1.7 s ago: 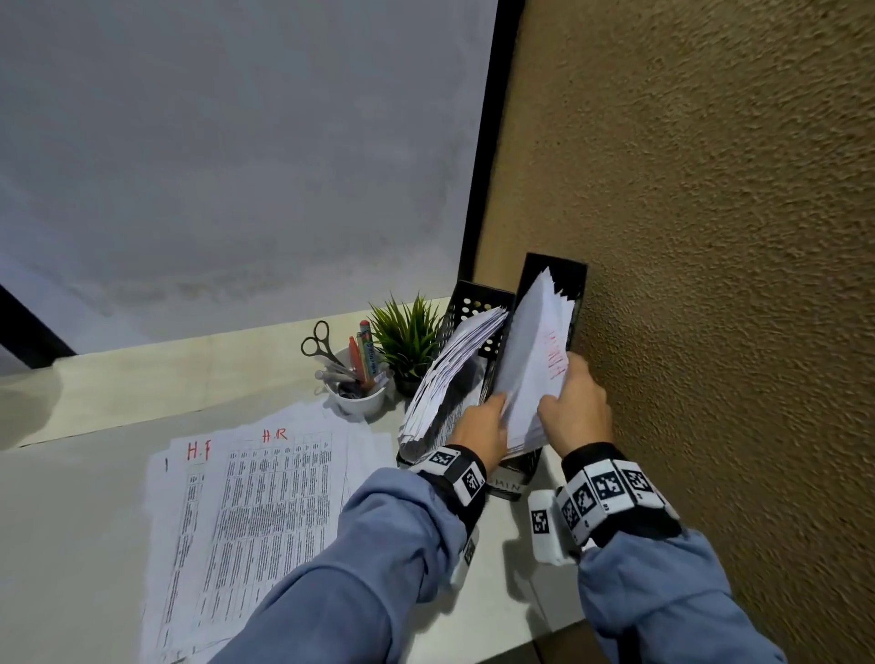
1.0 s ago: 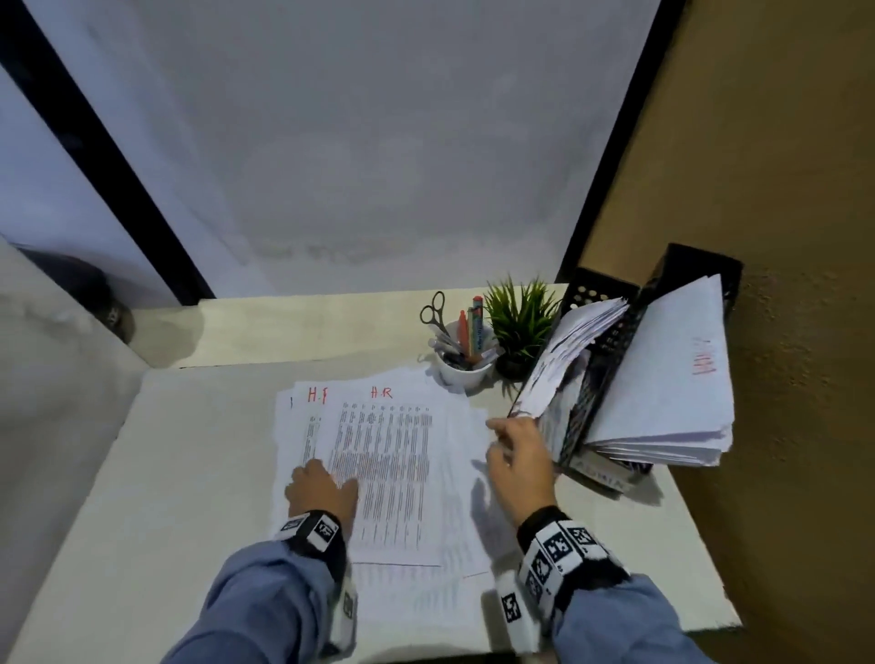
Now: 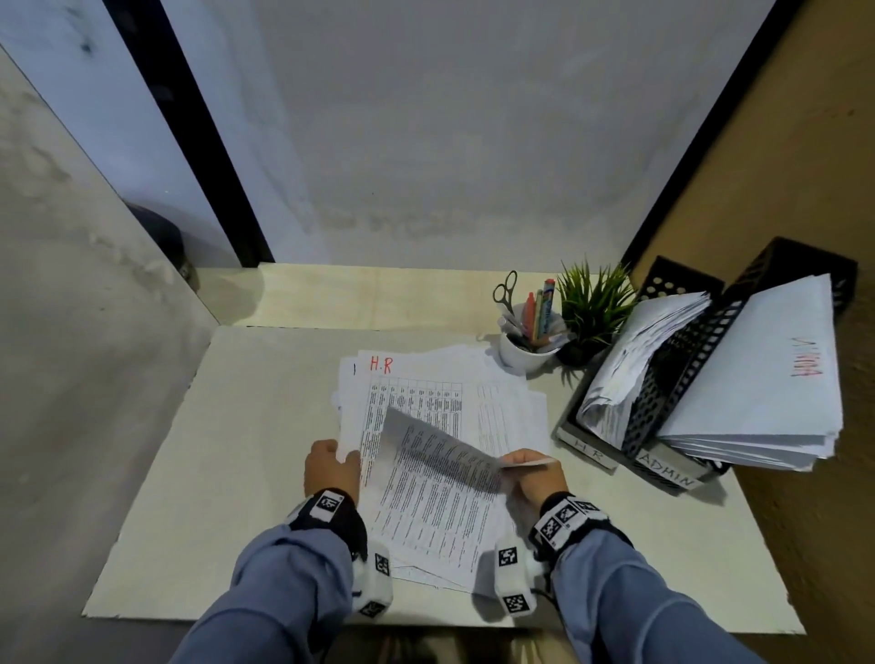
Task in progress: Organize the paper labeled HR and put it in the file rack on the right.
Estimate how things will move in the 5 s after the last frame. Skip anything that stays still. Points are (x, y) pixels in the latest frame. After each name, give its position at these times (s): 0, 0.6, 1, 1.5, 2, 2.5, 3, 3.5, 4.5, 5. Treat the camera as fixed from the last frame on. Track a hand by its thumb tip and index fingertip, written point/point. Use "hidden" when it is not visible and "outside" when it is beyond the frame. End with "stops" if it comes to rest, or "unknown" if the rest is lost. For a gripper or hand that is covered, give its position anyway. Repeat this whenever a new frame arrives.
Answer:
HR-labeled paper sheets: (437, 493) (431, 494) (451, 487) (461, 491) (458, 494) (459, 475) (477, 382) (467, 404) (630, 299) (635, 332)
left hand: (354, 457)/(339, 447) (340, 444)/(347, 424) (360, 472)/(377, 467) (373, 461)/(354, 457) (341, 465)/(357, 460) (396, 474)/(420, 438) (441, 382)/(418, 359) (437, 422)/(421, 429) (609, 277)/(608, 280) (633, 342)/(622, 344)
right hand: (510, 482)/(502, 468) (505, 484)/(500, 469) (515, 460)/(514, 447) (512, 480)/(511, 457) (511, 476)/(511, 460) (516, 457)/(514, 440) (511, 382)/(531, 354) (499, 434)/(500, 423) (673, 344)/(661, 331) (642, 357)/(654, 332)

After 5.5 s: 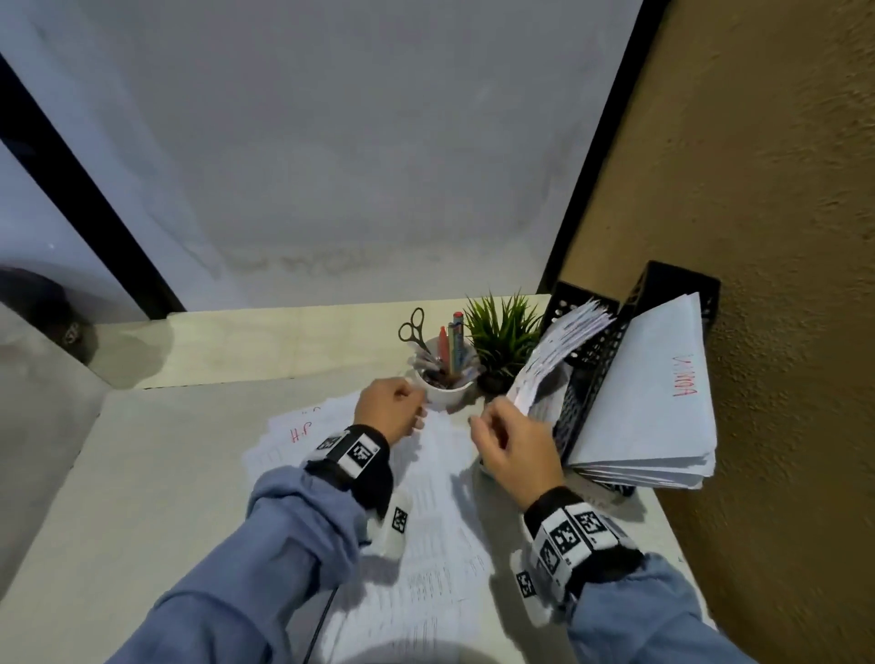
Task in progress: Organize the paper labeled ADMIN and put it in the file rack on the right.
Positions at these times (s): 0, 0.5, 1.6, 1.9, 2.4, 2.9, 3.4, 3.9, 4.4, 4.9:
ADMIN-labeled paper sheets: (417, 527) (417, 527) (367, 538) (369, 534) (356, 507) (352, 436) (400, 416) (650, 316) (698, 346) (647, 376)
left hand: (419, 393)/(421, 407) (303, 529)/(274, 523) (322, 510)/(308, 525) (293, 518)/(316, 497) (288, 497)/(291, 508) (308, 446)/(306, 433) (351, 438)/(359, 456) (580, 358)/(593, 359) (613, 417)/(653, 358) (616, 472)/(603, 416)
right hand: (472, 416)/(484, 433) (425, 527)/(425, 516) (438, 544)/(435, 531) (448, 512)/(449, 505) (421, 505)/(414, 486) (418, 448)/(411, 432) (472, 450)/(464, 437) (653, 431)/(676, 442) (683, 406)/(679, 396) (686, 416)/(691, 386)

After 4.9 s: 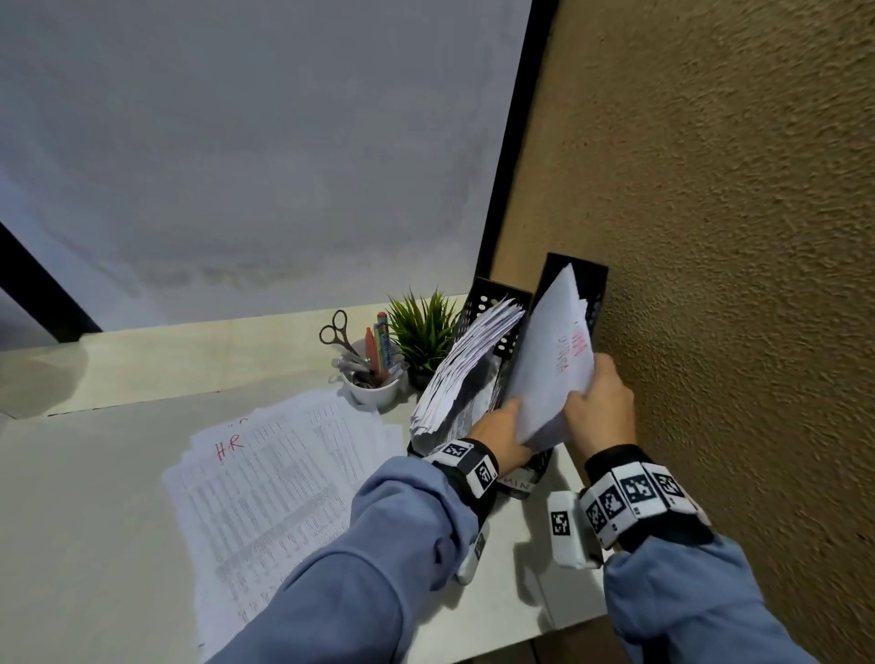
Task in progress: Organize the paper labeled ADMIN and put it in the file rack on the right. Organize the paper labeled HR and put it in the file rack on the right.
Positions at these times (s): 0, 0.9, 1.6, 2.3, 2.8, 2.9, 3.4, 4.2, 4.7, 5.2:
ADMIN-labeled paper sheets: (550, 359) (567, 363) stops
HR-labeled paper sheets: (260, 527) (260, 527) (238, 549) (260, 577) (258, 564) (253, 567) (254, 602) (260, 609) (244, 596) (236, 585)
left hand: (528, 451)/(517, 400) (200, 543)/(167, 553) (206, 568)/(225, 550) (249, 509)/(244, 509) (213, 561)/(237, 542) (212, 562)/(237, 548) (201, 526)/(192, 522) (212, 543)/(201, 536) (191, 526)/(203, 529) (190, 515)/(221, 517)
right hand: (579, 392)/(584, 364) (349, 525)/(362, 499) (339, 531)/(359, 498) (373, 525)/(366, 506) (374, 497)/(376, 478) (366, 501)/(366, 484) (376, 523)/(357, 514) (373, 525)/(360, 519) (371, 527)/(359, 517) (358, 525)/(361, 501)

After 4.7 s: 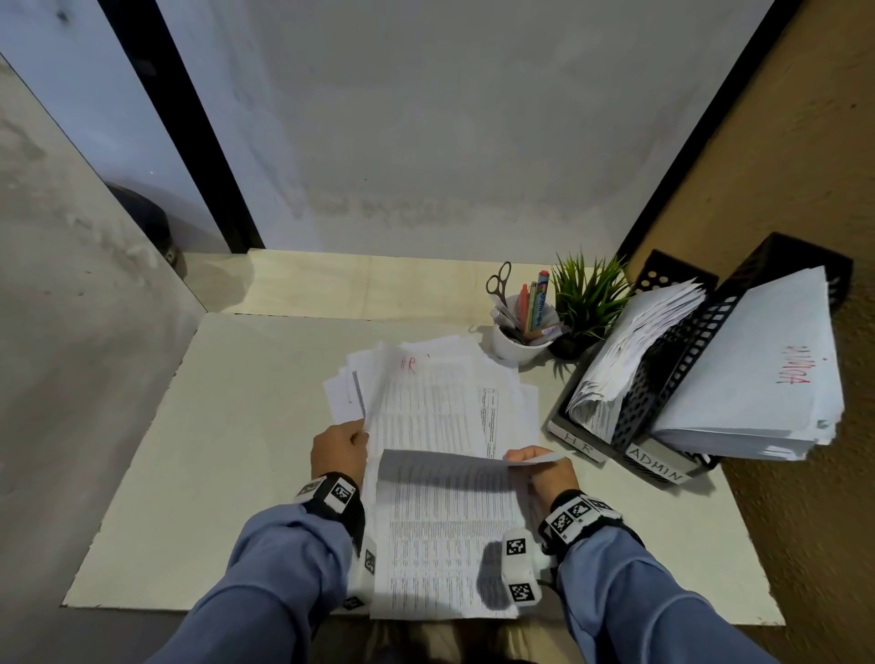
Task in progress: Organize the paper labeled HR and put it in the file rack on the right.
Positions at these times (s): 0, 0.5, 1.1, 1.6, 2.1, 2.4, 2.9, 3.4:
HR-labeled paper sheets: (444, 507) (444, 494) (460, 380) (473, 316) (593, 268) (643, 283) (670, 297) (636, 325)
left hand: (360, 433)/(370, 438) (367, 424)/(391, 432) (419, 377)/(399, 359) (424, 356)/(417, 382) (548, 275)/(545, 281) (617, 277)/(602, 279) (651, 328)/(641, 313) (614, 322)/(637, 288)
right hand: (514, 475)/(512, 464) (506, 470)/(510, 449) (506, 385)/(507, 370) (589, 319)/(612, 305) (636, 353)/(633, 339) (677, 335)/(664, 307) (655, 351)/(665, 314) (656, 345)/(660, 320)

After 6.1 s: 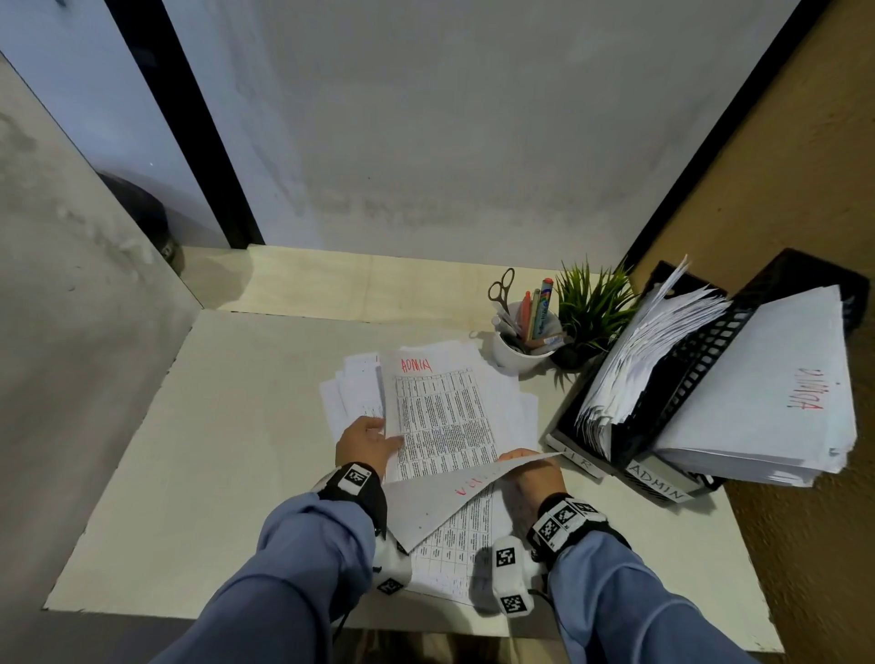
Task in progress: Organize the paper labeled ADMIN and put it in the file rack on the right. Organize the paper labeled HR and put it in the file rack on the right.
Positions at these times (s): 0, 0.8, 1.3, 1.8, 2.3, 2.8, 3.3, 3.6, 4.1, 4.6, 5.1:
ADMIN-labeled paper sheets: (448, 479) (456, 467) (461, 367) (494, 381) (783, 310) (849, 375) (746, 366) (756, 381) (767, 381) stops
HR-labeled paper sheets: hidden (450, 458) (450, 458) (450, 458) (450, 458) (450, 458) (450, 458) (450, 458) (450, 458) (437, 469) (445, 478)
left hand: (402, 437)/(384, 427) (382, 412)/(398, 434) (404, 374)/(395, 356) (450, 366)/(446, 390) (738, 325)/(774, 304) (741, 415)/(795, 354) (703, 450)/(706, 402) (649, 456)/(668, 425) (390, 476)/(362, 464) (384, 454)/(373, 455) (383, 446)/(383, 425)
right hand: (501, 473)/(502, 460) (500, 460)/(511, 443) (524, 384)/(522, 353) (551, 400)/(547, 388) (761, 417)/(821, 435) (796, 416)/(795, 395) (796, 430)/(805, 408) (850, 391)/outside (515, 461)/(508, 441) (497, 472)/(501, 464) (498, 509)/(487, 486)

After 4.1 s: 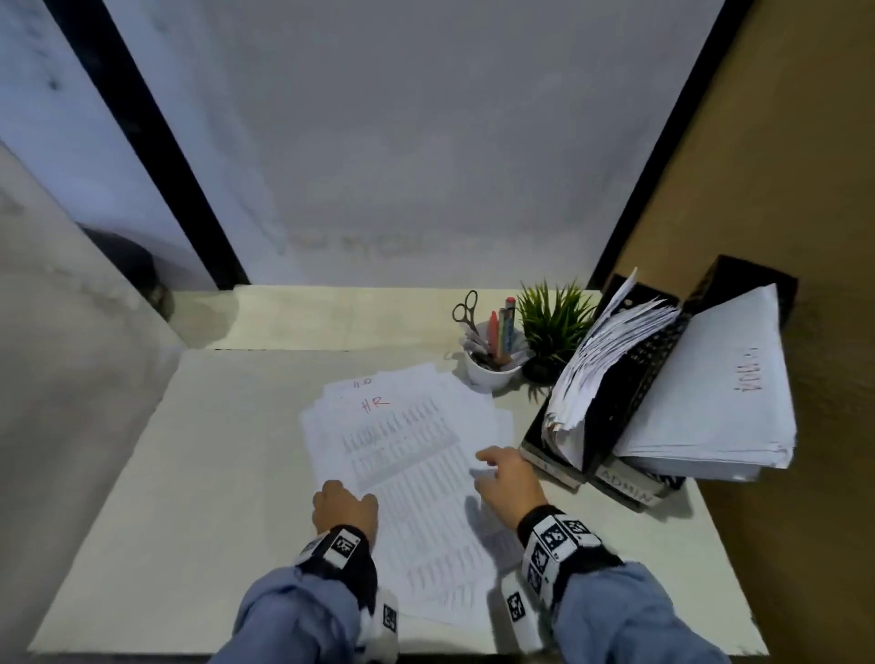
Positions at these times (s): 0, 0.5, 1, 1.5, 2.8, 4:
HR-labeled paper sheets: (410, 486) (403, 488) (407, 495) (411, 516) (419, 509) (414, 503)
left hand: (366, 500)/(339, 490) (360, 478)/(349, 481) (356, 470)/(356, 450) (341, 491)/(362, 474) (360, 501)/(373, 501) (349, 463)/(363, 458)
right hand: (483, 476)/(477, 456) (470, 489)/(475, 481) (470, 526)/(459, 503) (476, 484)/(469, 480) (501, 467)/(495, 459) (497, 491)/(481, 485)

